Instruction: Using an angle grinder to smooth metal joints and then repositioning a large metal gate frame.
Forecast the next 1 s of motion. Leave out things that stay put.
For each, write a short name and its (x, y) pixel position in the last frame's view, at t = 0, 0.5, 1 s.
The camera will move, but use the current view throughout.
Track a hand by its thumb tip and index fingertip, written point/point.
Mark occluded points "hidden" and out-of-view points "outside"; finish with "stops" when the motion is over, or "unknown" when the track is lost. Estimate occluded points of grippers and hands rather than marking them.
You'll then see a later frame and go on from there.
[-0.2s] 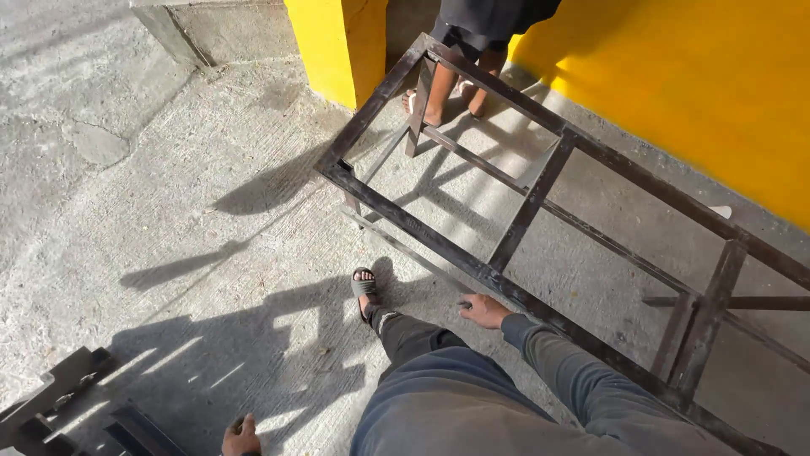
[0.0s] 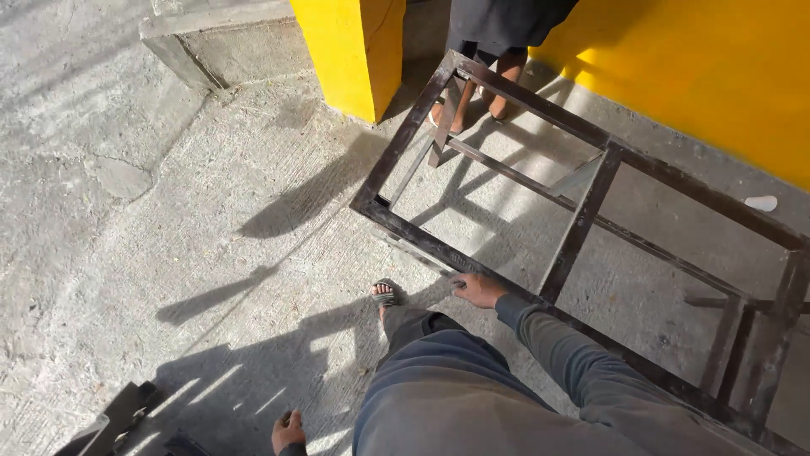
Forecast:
left hand: (298, 406)/(290, 414) (240, 315)/(241, 325) (114, 145)/(111, 150)
right hand: (452, 294)/(448, 280) (354, 160)/(359, 150) (307, 156)/(322, 161)

